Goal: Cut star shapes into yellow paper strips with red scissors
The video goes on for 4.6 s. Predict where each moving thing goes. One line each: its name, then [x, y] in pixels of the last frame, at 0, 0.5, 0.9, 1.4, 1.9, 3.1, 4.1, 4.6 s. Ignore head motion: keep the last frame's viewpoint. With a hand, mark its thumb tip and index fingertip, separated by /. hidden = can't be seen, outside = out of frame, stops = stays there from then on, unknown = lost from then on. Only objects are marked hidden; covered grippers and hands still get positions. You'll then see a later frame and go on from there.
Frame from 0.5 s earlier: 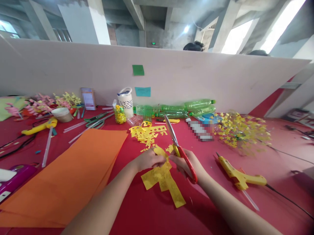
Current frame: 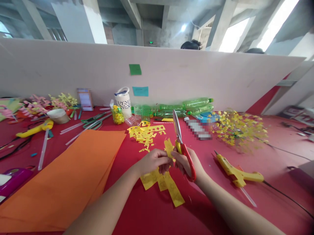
red-handled scissors: [182, 145] [184, 145] [171, 155] [170, 156] stops
small yellow paper strip: [169, 149] [173, 146] [143, 125] [148, 126] [148, 125] [147, 126] stops
left hand: [172, 160]/[172, 167] [170, 152]/[168, 161] [143, 132]/[145, 137] [146, 134]/[146, 140] stops
right hand: [171, 151]/[175, 157] [173, 149]/[177, 156] [164, 163]/[176, 167] [165, 160]/[171, 172] [165, 159]/[172, 172] [164, 161]/[174, 172] stops

